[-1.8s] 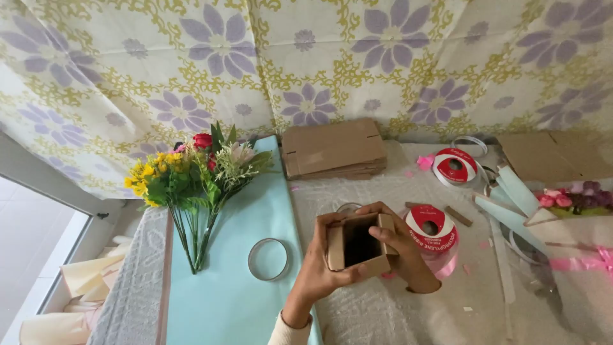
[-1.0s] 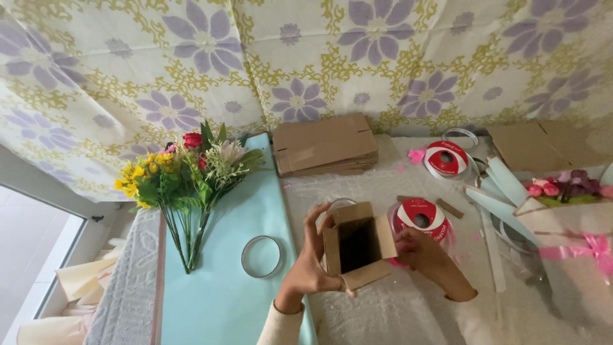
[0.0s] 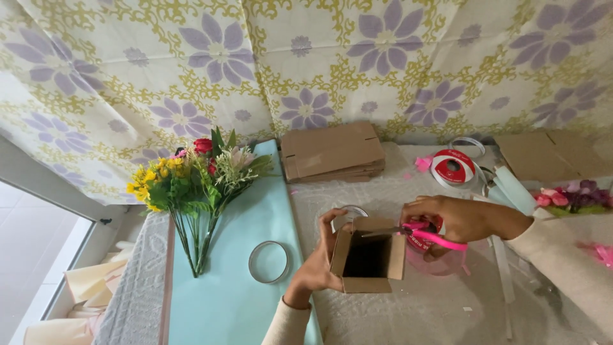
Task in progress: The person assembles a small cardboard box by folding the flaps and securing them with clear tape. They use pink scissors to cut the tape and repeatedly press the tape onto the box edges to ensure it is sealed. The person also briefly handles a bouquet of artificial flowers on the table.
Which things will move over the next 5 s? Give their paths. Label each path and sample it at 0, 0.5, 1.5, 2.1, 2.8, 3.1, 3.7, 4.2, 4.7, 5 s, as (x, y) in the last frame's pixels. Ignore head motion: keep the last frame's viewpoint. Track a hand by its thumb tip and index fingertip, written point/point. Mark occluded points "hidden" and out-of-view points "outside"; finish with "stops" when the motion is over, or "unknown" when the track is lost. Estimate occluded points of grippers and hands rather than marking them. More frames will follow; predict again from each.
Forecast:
small open cardboard box: (369, 256) (368, 255) (370, 256) (368, 251) (363, 237) (371, 241) (377, 245) (368, 248) (358, 243) (377, 244)
pink-handled scissors: (414, 232) (413, 229) (402, 233) (403, 221) (419, 247) (418, 244) (414, 245) (393, 245) (398, 232) (400, 225)
left hand: (359, 286)/(346, 216) (360, 287)/(347, 214) (360, 287)/(347, 210) (362, 279)/(343, 209) (381, 259)/(333, 222) (387, 261)/(343, 227) (394, 266)/(352, 230) (396, 265)/(348, 234) (401, 272)/(329, 229) (400, 279)/(349, 241)
right hand: (422, 262)/(406, 236) (428, 235)/(405, 228) (412, 242)/(408, 240) (414, 243)/(419, 226) (418, 275)/(409, 240) (416, 272)/(418, 242) (413, 272)/(432, 249) (395, 271)/(414, 242) (415, 228)/(407, 240) (393, 237)/(402, 234)

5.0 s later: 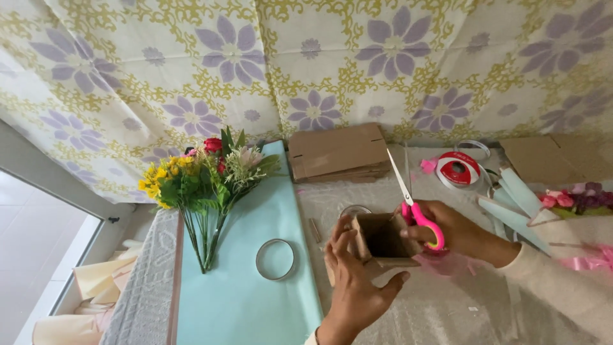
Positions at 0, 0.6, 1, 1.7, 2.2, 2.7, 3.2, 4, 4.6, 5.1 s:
small open cardboard box: (385, 240) (390, 229) (395, 227) (398, 234) (397, 237) (399, 245) (401, 255) (402, 251) (383, 234) (391, 238)
pink-handled scissors: (413, 207) (447, 226) (448, 225) (443, 228) (437, 229) (437, 224) (435, 241) (439, 240) (430, 248) (437, 246)
left hand: (407, 273)/(358, 234) (400, 254)/(369, 208) (405, 252)/(371, 208) (404, 264)/(376, 214) (404, 269)/(374, 218) (411, 280)/(378, 217) (404, 291)/(395, 229) (404, 283)/(392, 225) (405, 249)/(357, 218) (415, 250)/(366, 226)
right hand: (401, 233)/(409, 231) (446, 257)/(414, 221) (447, 259)/(435, 235) (442, 264)/(459, 238) (436, 264)/(444, 236) (435, 247)/(409, 212) (437, 278)/(434, 248) (434, 270)/(444, 254) (423, 281)/(420, 257) (429, 282)/(448, 258)

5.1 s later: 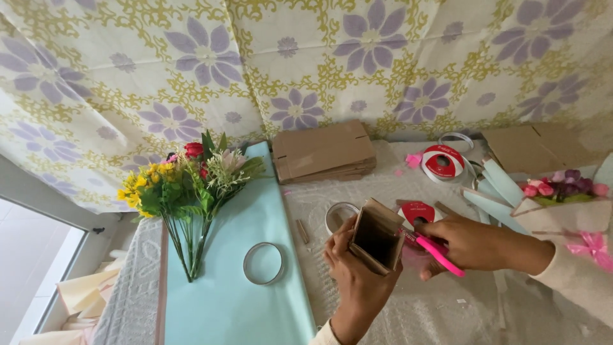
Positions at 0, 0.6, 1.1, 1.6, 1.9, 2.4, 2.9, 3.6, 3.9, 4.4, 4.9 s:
small open cardboard box: (376, 238) (375, 239) (370, 241) (362, 241) (355, 237) (365, 235) (363, 235) (365, 231) (357, 236) (356, 240) (358, 234)
pink-handled scissors: (423, 242) (414, 242) (403, 241) (400, 234) (409, 228) (404, 236) (396, 253) stops
left hand: (401, 248)/(350, 227) (395, 253)/(355, 239) (400, 255)/(344, 236) (384, 263)/(341, 227) (372, 264)/(342, 217) (343, 243)/(358, 223) (344, 227)/(358, 209) (368, 257)/(359, 205) (362, 250)/(347, 198) (346, 231)/(349, 202) (345, 222)/(347, 193)
right hand: (416, 279)/(435, 254) (409, 280)/(436, 250) (395, 278)/(417, 251) (398, 262)/(403, 252) (413, 234)/(415, 232) (395, 250)/(410, 246) (394, 246)/(403, 259) (402, 239)/(393, 237) (350, 240)/(337, 211) (334, 260)/(326, 225) (332, 254)/(327, 217)

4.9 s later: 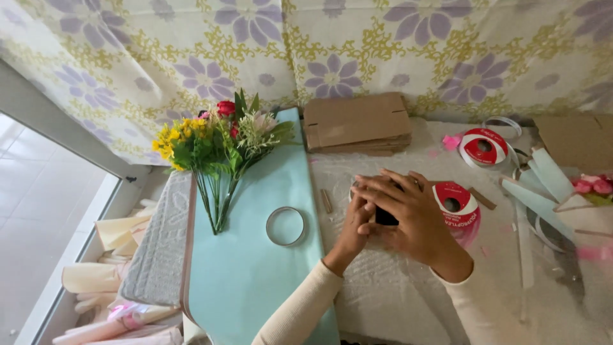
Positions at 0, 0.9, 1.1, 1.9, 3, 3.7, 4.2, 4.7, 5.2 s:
small open cardboard box: (385, 213) (389, 212) (389, 212) (389, 212) (389, 212) (389, 212) (389, 212) (415, 216) (415, 216)
bouquet of red roses and pink lilies: (243, 137) (243, 137) (243, 137) (266, 143) (263, 133) (343, 128) (503, 72) (301, 129) (296, 170)
left hand: (372, 200)/(377, 170) (323, 172)/(340, 159) (303, 173)/(309, 172) (249, 185)/(250, 178) (252, 181)/(245, 167) (347, 177)/(341, 160) (491, 160)/(483, 130) (316, 148)/(290, 144) (319, 189)/(278, 179)
right hand: (357, 228)/(356, 192) (433, 209)/(405, 189) (346, 245)/(339, 243) (244, 183)/(259, 180) (255, 175)/(252, 169) (364, 212)/(369, 180) (471, 188)/(484, 158) (413, 258)/(427, 168) (405, 243)/(423, 181)

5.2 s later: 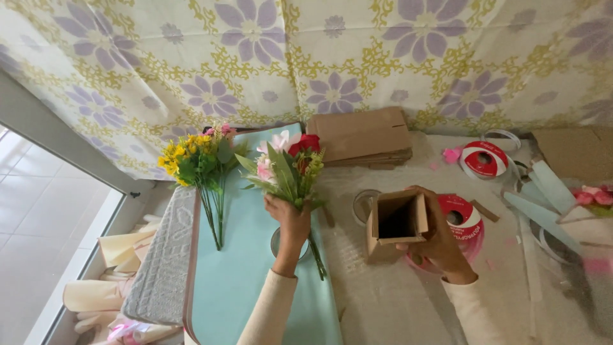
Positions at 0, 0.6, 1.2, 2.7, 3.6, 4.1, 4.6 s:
small open cardboard box: (397, 223) (389, 225) (388, 226) (388, 227) (379, 235) stops
roll of clear tape: (365, 206) (365, 206) (365, 206) (365, 206) (372, 201) (386, 187) (389, 185)
left hand: (307, 199)/(268, 189) (393, 227)/(383, 205) (392, 228)/(381, 211) (406, 238)/(394, 191) (347, 210)/(350, 208) (381, 202)/(378, 179) (380, 203)/(381, 185)
right hand: (388, 250)/(404, 189) (385, 247)/(402, 204) (421, 210)/(393, 214) (393, 203)/(386, 193) (388, 188)/(386, 193) (400, 186)/(402, 175) (390, 189)/(405, 167)

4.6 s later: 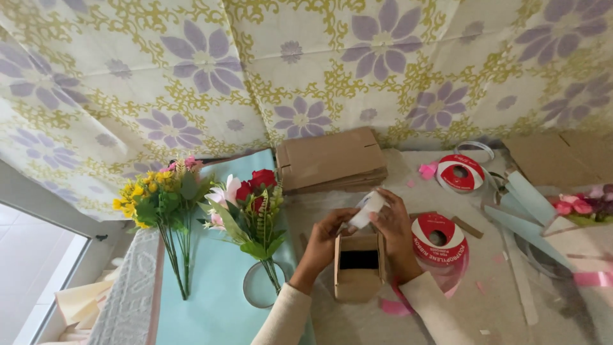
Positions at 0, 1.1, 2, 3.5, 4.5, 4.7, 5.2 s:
roll of clear tape: (365, 212) (360, 213) (351, 216) (356, 220) (355, 231) stops
left hand: (358, 231)/(357, 212) (353, 220)/(358, 227) (339, 229)/(331, 234) (342, 224)/(342, 226) (343, 226)/(345, 233) (345, 224)/(346, 232) (366, 245)/(351, 206)
right hand: (367, 216)/(380, 190) (358, 231)/(364, 201) (369, 218)/(358, 199) (361, 222)/(365, 197) (346, 240)/(347, 217) (350, 230)/(351, 218) (358, 214)/(358, 215)

